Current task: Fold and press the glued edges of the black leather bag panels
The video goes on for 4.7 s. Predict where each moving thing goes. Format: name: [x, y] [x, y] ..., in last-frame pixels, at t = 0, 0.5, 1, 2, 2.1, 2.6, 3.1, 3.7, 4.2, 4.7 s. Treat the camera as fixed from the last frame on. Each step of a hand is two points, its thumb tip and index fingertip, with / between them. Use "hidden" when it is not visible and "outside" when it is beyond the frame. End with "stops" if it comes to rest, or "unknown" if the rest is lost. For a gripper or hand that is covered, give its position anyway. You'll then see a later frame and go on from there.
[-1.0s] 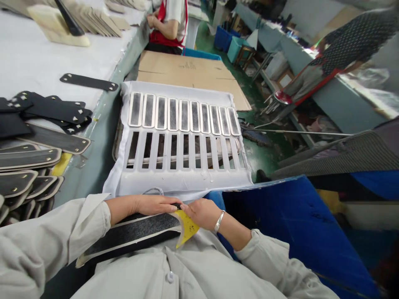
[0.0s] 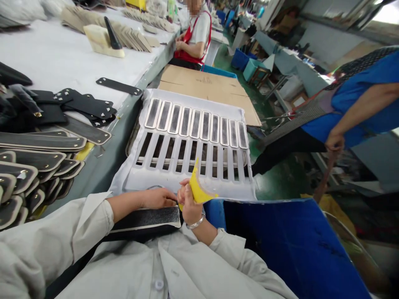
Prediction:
black leather bag with cream edges: [142, 223] [130, 225] [133, 226] [137, 230] [136, 230] [130, 228] [128, 225] [127, 220] [126, 222] [125, 227]
yellow plastic template tool: [197, 189] [213, 211] [194, 233] [195, 235] [194, 232] [191, 232] [187, 233] [185, 232] [187, 229] [195, 224]
left hand: [178, 205]/[178, 209] [173, 234]/[175, 198] [173, 225]/[176, 199] [171, 222]/[181, 199] [170, 222]/[181, 200] [168, 216]/[182, 201] [168, 216]/[183, 204] [170, 239]/[175, 200] [171, 236]/[175, 201] [170, 227]/[173, 198]
right hand: [187, 184]/[182, 184] [216, 197]/[202, 205] [193, 242]/[195, 234] [193, 242]/[193, 238] [190, 239]/[192, 238] [185, 235]/[193, 245] [182, 234]/[185, 241] [180, 233]/[183, 244] [179, 230]/[188, 244] [189, 222]/[187, 231]

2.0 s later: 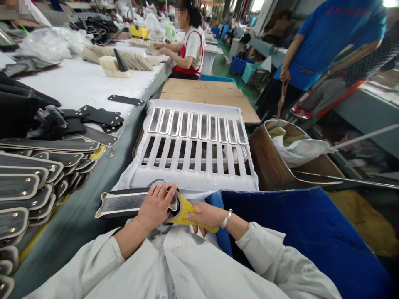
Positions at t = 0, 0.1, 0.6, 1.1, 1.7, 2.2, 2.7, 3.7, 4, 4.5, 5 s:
yellow plastic template tool: [189, 213] [188, 211] [185, 211] [182, 212] [182, 213] [182, 210] [188, 202] [183, 182] [192, 175] [161, 176] [136, 186]
left hand: [169, 205]/[176, 184] [168, 205]/[176, 184] [166, 199]/[177, 185] [166, 199]/[178, 188] [168, 219]/[171, 184] [169, 217]/[172, 186] [168, 209]/[169, 183] [170, 211]/[172, 189] [170, 215]/[173, 191] [159, 222]/[159, 194] [83, 194]/[110, 186]
right hand: [187, 218]/[188, 218] [184, 215]/[187, 217] [179, 212]/[187, 222] [177, 212]/[181, 220] [176, 213]/[180, 224] [176, 210]/[183, 222] [182, 200]/[182, 210] [174, 177]/[174, 183] [183, 170]/[182, 175] [150, 171]/[158, 174] [120, 180]/[137, 180]

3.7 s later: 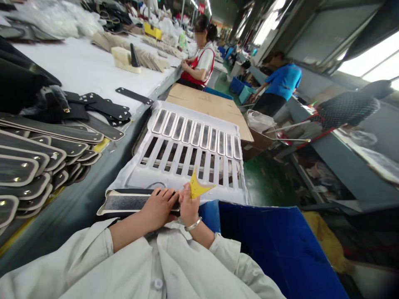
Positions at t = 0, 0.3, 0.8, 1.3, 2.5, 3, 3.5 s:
yellow plastic template tool: [195, 189] [204, 184] [179, 182] [144, 186] [125, 192] [131, 192] [138, 194]
left hand: [177, 215]/[181, 194] [177, 220]/[182, 196] [167, 226]/[170, 199] [89, 189]/[116, 184] [100, 194]/[110, 193] [104, 189]/[112, 184] [101, 191]/[115, 185]
right hand: [188, 183]/[185, 189] [197, 178]/[193, 182] [170, 176]/[174, 179] [130, 178]/[144, 180] [101, 187]/[117, 188] [111, 189]/[115, 190] [119, 189]/[132, 190]

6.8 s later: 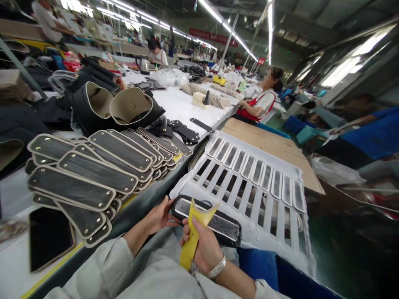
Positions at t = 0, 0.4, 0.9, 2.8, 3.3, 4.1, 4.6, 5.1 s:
black leather bag with cream edges: [212, 223] [195, 223] [193, 226] [210, 218] [210, 218] [210, 218] [205, 232] [204, 234]
yellow plastic template tool: [195, 230] [188, 174] hidden outside outside hidden hidden hidden
black studded leather base panel: hidden hidden hidden hidden outside [212, 233] [210, 214] [207, 214]
left hand: [172, 198]/[182, 200] [175, 201]/[177, 196] [175, 201]/[178, 196] [9, 234]/outside outside [180, 209]/[179, 209] [181, 198]/[175, 206] [179, 198]/[173, 205]
right hand: [191, 213]/[186, 219] [184, 168]/[181, 174] unknown

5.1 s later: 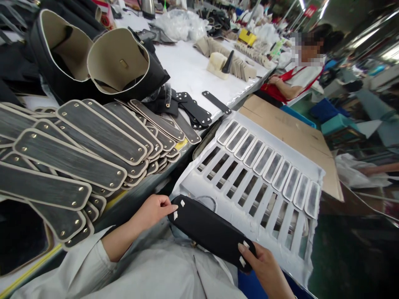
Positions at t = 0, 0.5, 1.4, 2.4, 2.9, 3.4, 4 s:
black leather bag with cream edges: [203, 246] [203, 245] [200, 242] [204, 247] [203, 245] [201, 245] [193, 230]
black studded leather base panel: [211, 233] [213, 232] [211, 229] [221, 238] [218, 236] [217, 235] [215, 233]
left hand: [177, 206]/[169, 214] [178, 205]/[169, 214] [182, 210]/[176, 208] [191, 236]/[202, 218] [190, 233]/[204, 209] [194, 236]/[210, 215] [231, 260]/[248, 244]
right hand: [238, 243]/[241, 257] [239, 243]/[242, 257] [242, 245]/[244, 256] [249, 251]/[248, 261] [250, 250]/[249, 259] [252, 256]/[258, 268] [253, 257]/[252, 271]

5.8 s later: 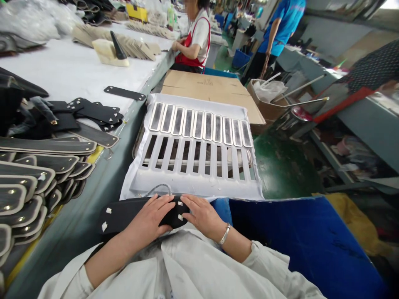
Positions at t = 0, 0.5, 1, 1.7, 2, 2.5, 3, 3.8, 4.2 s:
black leather bag with cream edges: [131, 223] [132, 220] [141, 228] [121, 226] [116, 225] [115, 228] [119, 224] stops
black studded leather base panel: [143, 214] [139, 214] [141, 214] [134, 212] [130, 212] [129, 214] [132, 213] [135, 213] [134, 210]
left hand: [166, 223]/[175, 206] [164, 224]/[172, 203] [124, 227]/[132, 206] [90, 217]/[88, 226] [90, 215]/[88, 225] [94, 215]/[94, 210] [91, 218]/[99, 203] [99, 207]/[108, 200] [102, 207]/[110, 199]
right hand: [184, 215]/[180, 199] [171, 228]/[168, 197] [149, 229]/[149, 199] [114, 228]/[114, 201] [106, 228]/[103, 205] [106, 227]/[104, 204] [104, 228]/[107, 203] [114, 231]/[111, 209] [111, 217]/[109, 202]

